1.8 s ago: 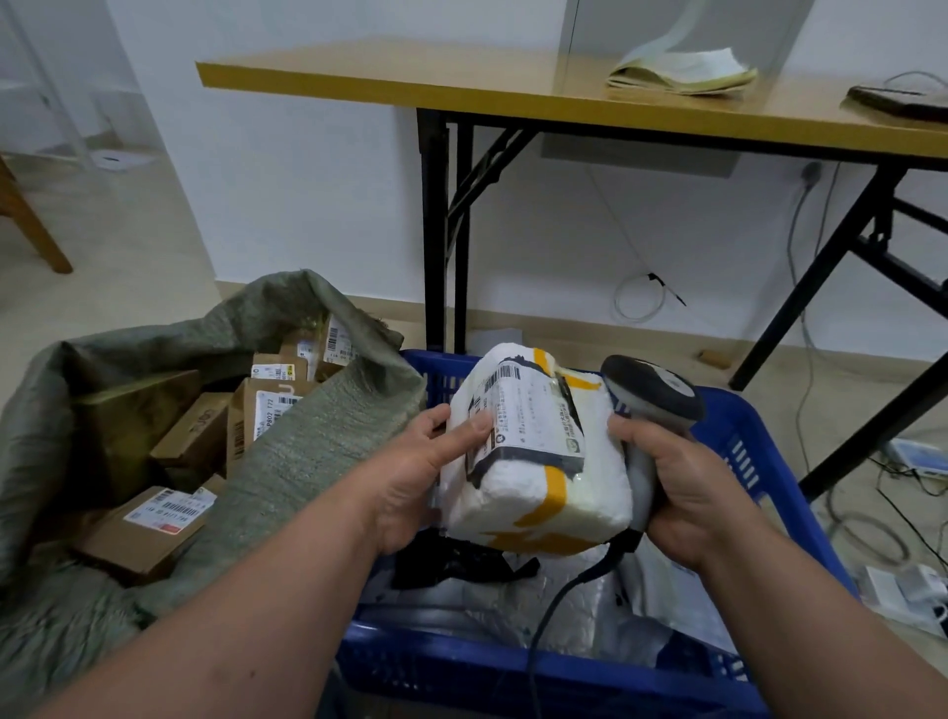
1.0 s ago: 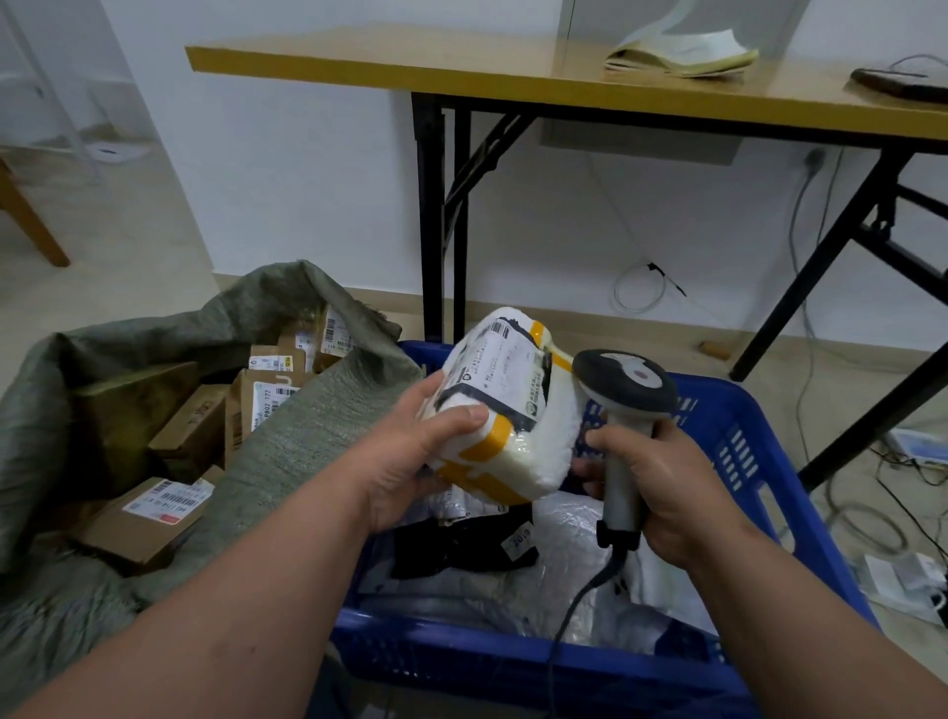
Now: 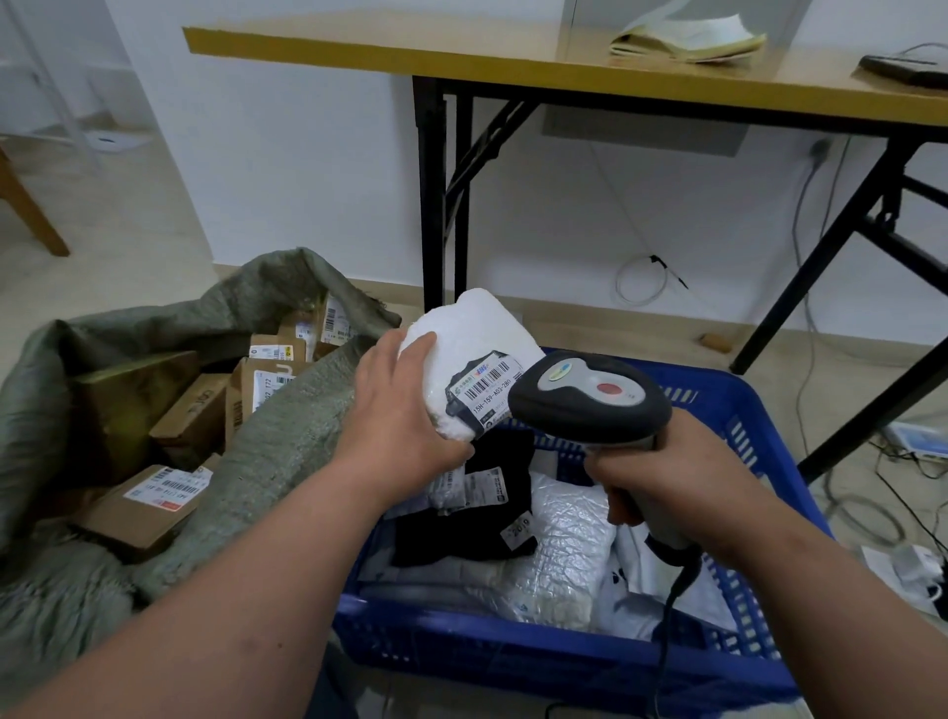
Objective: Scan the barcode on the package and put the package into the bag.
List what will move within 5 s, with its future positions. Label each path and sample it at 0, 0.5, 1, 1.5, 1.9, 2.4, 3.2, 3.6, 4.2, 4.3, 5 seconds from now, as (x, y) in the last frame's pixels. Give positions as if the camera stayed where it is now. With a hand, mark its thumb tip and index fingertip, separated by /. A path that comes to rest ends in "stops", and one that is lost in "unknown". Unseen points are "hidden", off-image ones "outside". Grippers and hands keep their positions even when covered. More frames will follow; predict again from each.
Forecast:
gray handheld barcode scanner: (615, 437) (617, 438) (590, 391) (468, 402) (496, 412) (580, 442) (557, 438) (582, 425) (633, 409) (636, 407) (614, 405)
white foam box with yellow tape: (471, 363) (475, 361) (393, 275) (145, 406) (151, 404) (146, 415) stops
small white mailer marked 7009: (437, 494) (437, 494) (437, 494) (437, 494) (437, 494) (437, 494) (437, 494) (440, 452) (488, 390) (480, 383) (466, 364)
left hand: (472, 442)/(426, 331) (476, 441)/(430, 328) (407, 377)/(309, 259) (178, 410)/(82, 383) (202, 418)/(159, 369) (483, 419)/(482, 391) (469, 463)/(465, 479) (470, 448)/(446, 451) (463, 411)/(476, 386) (451, 399)/(463, 381) (428, 385)/(434, 374)
right hand: (592, 467)/(603, 476) (590, 466)/(609, 487) (554, 416)/(561, 424) (435, 423)/(444, 432) (462, 424)/(471, 428) (551, 434)/(555, 443) (534, 424)/(538, 439) (559, 413)/(564, 425) (595, 399)/(602, 411) (593, 399)/(600, 416) (567, 404)/(571, 420)

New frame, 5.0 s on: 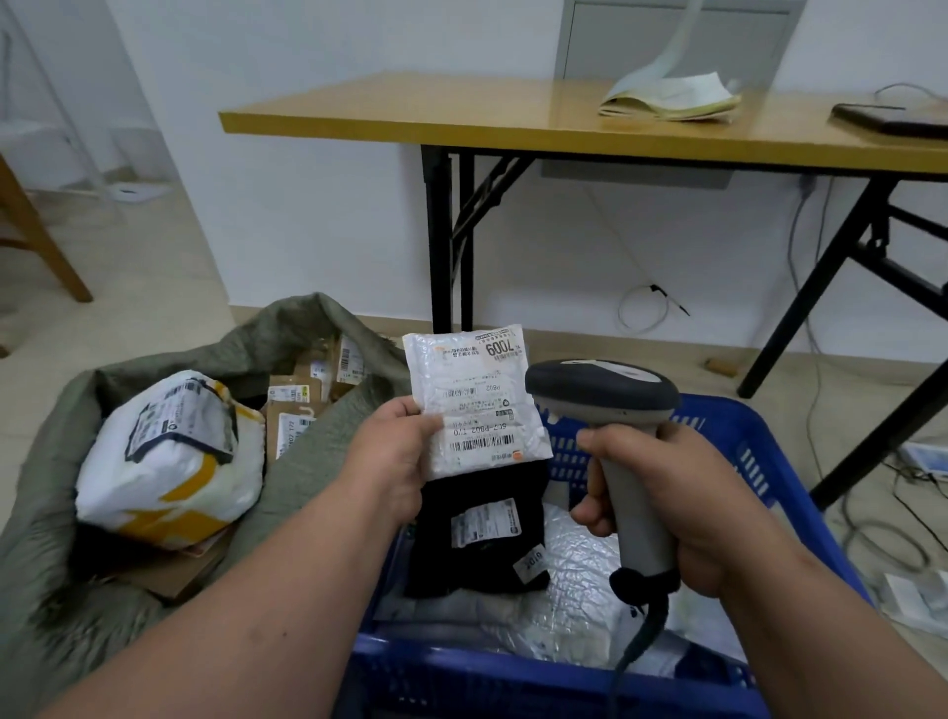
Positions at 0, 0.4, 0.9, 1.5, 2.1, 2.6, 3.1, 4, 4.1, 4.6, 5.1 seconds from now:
gray handheld barcode scanner: (619, 442) (627, 476) (633, 478) (624, 477) (510, 454) (506, 455) (610, 487) (609, 483) (617, 480) (700, 480) (718, 488)
small white mailer marked 7009: (476, 400) (469, 386) (472, 383) (466, 384) (324, 384) (264, 375) stops
black plastic mailer marked 2019: (481, 529) (481, 529) (481, 529) (481, 529) (481, 529) (481, 529) (481, 529) (479, 503) (482, 504) (543, 457) (546, 430)
left hand: (441, 424)/(447, 413) (444, 416)/(450, 399) (445, 413)/(452, 397) (433, 412)/(440, 397) (256, 390)/(209, 366) (369, 387)/(349, 367) (501, 459)/(493, 452) (480, 541)/(483, 537) (476, 532)/(482, 528) (503, 446)/(522, 424) (498, 426)/(517, 397)
right hand: (575, 442)/(579, 457) (582, 482)/(596, 510) (592, 491)/(596, 510) (581, 488)/(589, 507) (473, 465)/(487, 477) (473, 462)/(482, 471) (578, 478)/(581, 487) (583, 471)/(588, 484) (589, 468)/(595, 481) (664, 474)/(669, 485) (680, 494)/(679, 505)

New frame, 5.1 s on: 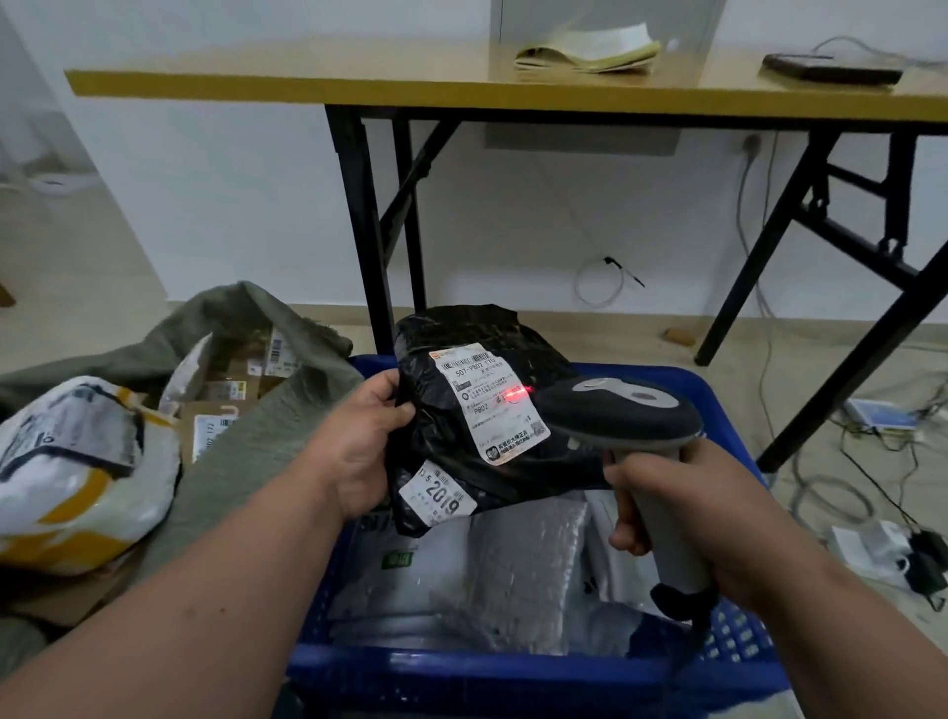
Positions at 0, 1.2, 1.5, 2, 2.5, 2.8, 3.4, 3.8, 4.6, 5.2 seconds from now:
gray handheld barcode scanner: (640, 463) (487, 418) (380, 410) (219, 409) (200, 323) (126, 303) (151, 355) (190, 390) (387, 413) (555, 475)
white foam box with yellow tape: (81, 474) (81, 474) (81, 474) (81, 474) (81, 474) (81, 474) (81, 474) (116, 487) (49, 474) (49, 474)
black plastic mailer marked 2019: (481, 412) (237, 322) (160, 367) (159, 395) (168, 374) (112, 364) (145, 396) stops
green woven sack: (170, 467) (170, 467) (170, 467) (184, 509) (189, 514) (158, 488) (153, 508) (165, 448) stops
left hand: (421, 412)/(439, 380) (131, 328)/(125, 268) (61, 353)/(1, 310) (1, 330)/outside outside outside outside (65, 394)/(62, 340) (163, 413)/(175, 389) (447, 499)/(435, 506)
right hand: (601, 472)/(602, 484) (447, 436)/(459, 448) (342, 429)/(356, 437) (162, 401)/(207, 413) (160, 316)/(170, 328) (76, 289)/(93, 297) (98, 346)/(122, 361) (137, 383)/(157, 395) (340, 395)/(359, 411) (525, 457)/(529, 475)

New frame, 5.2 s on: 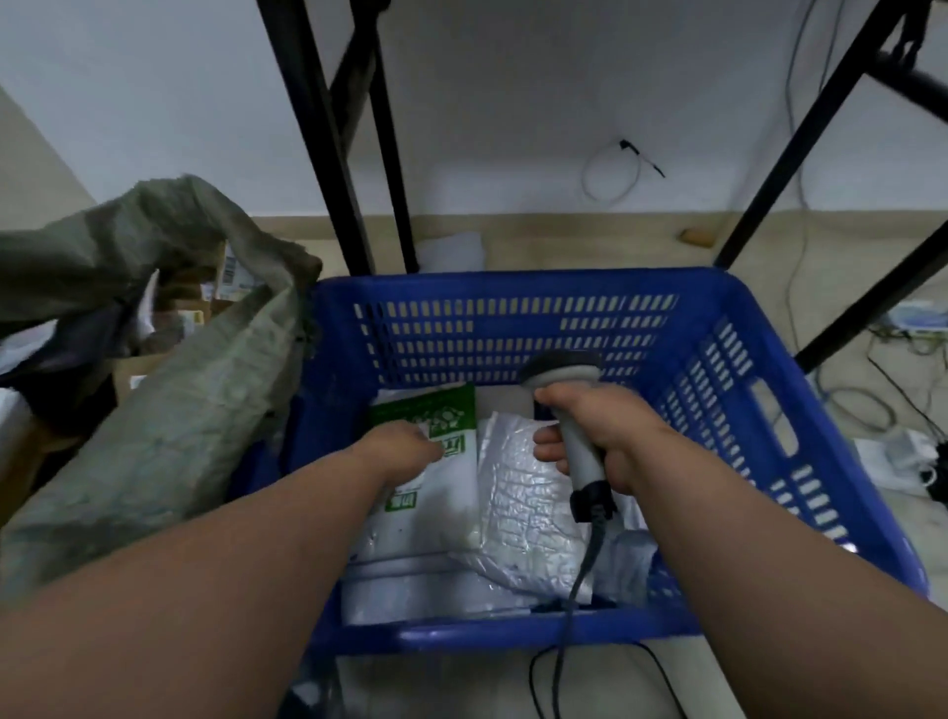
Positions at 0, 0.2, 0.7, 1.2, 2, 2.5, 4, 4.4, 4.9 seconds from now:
gray handheld barcode scanner: (570, 415) (554, 411) (526, 412) (542, 404) (704, 393) (704, 345) (422, 348) (367, 361) (447, 342)
green and white mailer: (422, 471) (422, 471) (425, 451) (414, 438) (428, 323) (436, 294) (193, 257) (167, 277) (139, 299)
left hand: (442, 444)/(429, 451) (426, 482)/(423, 503) (405, 487)/(410, 502) (410, 466)/(402, 465) (335, 370)/(329, 325) (356, 367)/(355, 320) outside unknown
right hand: (534, 396)/(539, 415) (519, 389)/(523, 411) (493, 398)/(501, 417) (511, 386)/(515, 406) (641, 385)/(629, 406) (647, 306)/(636, 337) (365, 332)/(360, 355) (312, 348)/(312, 370) (395, 322)/(393, 347)

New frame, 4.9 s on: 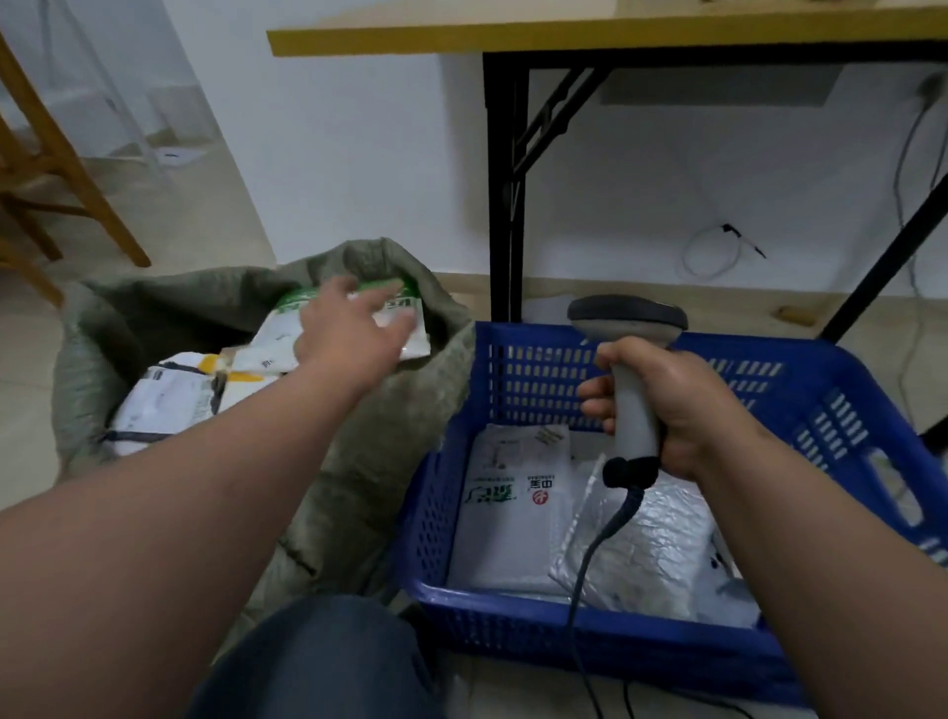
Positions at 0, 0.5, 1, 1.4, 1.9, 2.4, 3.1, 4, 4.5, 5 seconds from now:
gray handheld barcode scanner: (631, 368) (695, 390) (758, 460) (711, 478) (791, 417) (815, 405) (818, 402) (807, 407) (726, 378) (475, 322)
white bubble mailer marked 2011: (640, 541) (640, 541) (643, 540) (634, 546) (664, 435) (615, 368) (599, 350) (588, 344) (536, 331) (389, 313)
left hand: (412, 305)/(397, 276) (509, 338)/(509, 306) (612, 498)/(584, 478) (604, 502)/(589, 502) (608, 405)/(628, 407) (572, 377)/(548, 343) (558, 376)/(560, 357) (548, 372)/(551, 352) (482, 353)/(467, 325) (314, 333)/(287, 284)
right hand: (593, 351)/(589, 368) (659, 370)/(655, 382) (733, 439)/(728, 458) (681, 457)/(688, 476) (761, 395)/(756, 405) (773, 393)/(762, 403) (772, 393)/(761, 410) (767, 406)/(758, 427) (682, 372)/(676, 390) (435, 317)/(432, 318)

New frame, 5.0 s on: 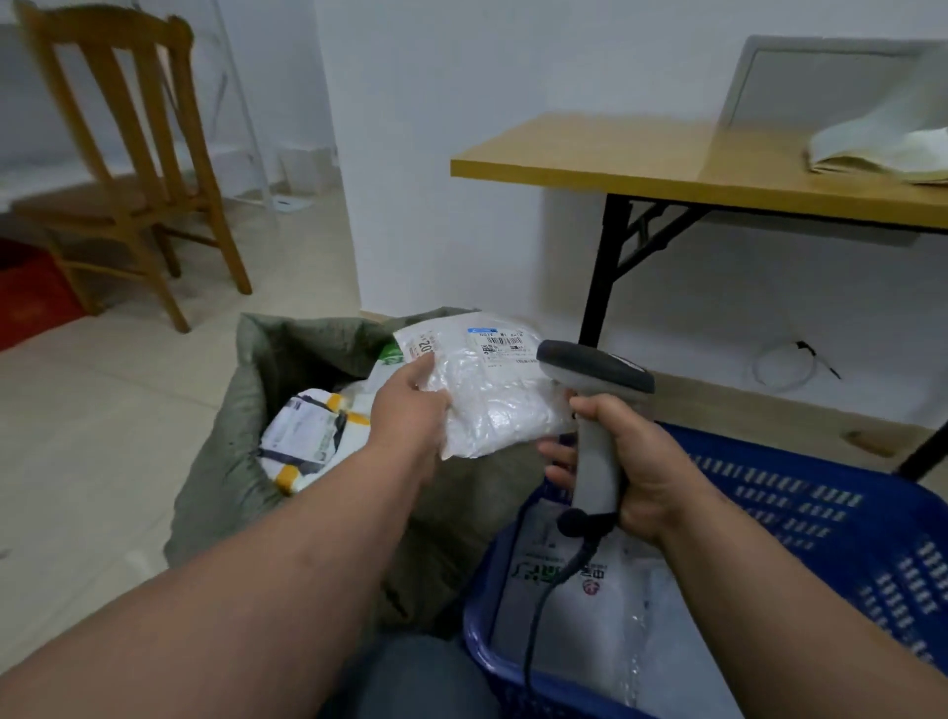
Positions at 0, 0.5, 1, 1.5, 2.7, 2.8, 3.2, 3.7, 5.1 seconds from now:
gray handheld barcode scanner: (595, 415) (470, 338) (342, 361) (494, 395) (645, 426) (657, 444) (787, 498) (875, 592) (940, 586)
white bubble mailer marked 2011: (486, 383) (420, 368) (329, 393) stops
plain pale gray mailer: (684, 652) (684, 652) (684, 652) (684, 652) (684, 652) (684, 652) (684, 652) (684, 652) (749, 511)
green woven sack: (363, 474) (364, 479) (339, 467) (375, 482) (387, 502) (390, 501) (404, 453) stops
left hand: (442, 396)/(424, 350) (277, 360)/(270, 341) (218, 268)/(211, 229) (366, 381)/(366, 381) (422, 476)/(404, 434) (455, 478)/(435, 434) (622, 439)/(595, 408) (710, 571)/(680, 577) (729, 503)/(733, 501)
right hand: (562, 405)/(554, 404) (443, 327)/(448, 336) (314, 354)/(320, 368) (467, 384)/(472, 396) (625, 425)/(637, 457) (635, 441)/(647, 473) (754, 484)/(759, 499) (842, 567)/(840, 582) (906, 557)/(892, 563)

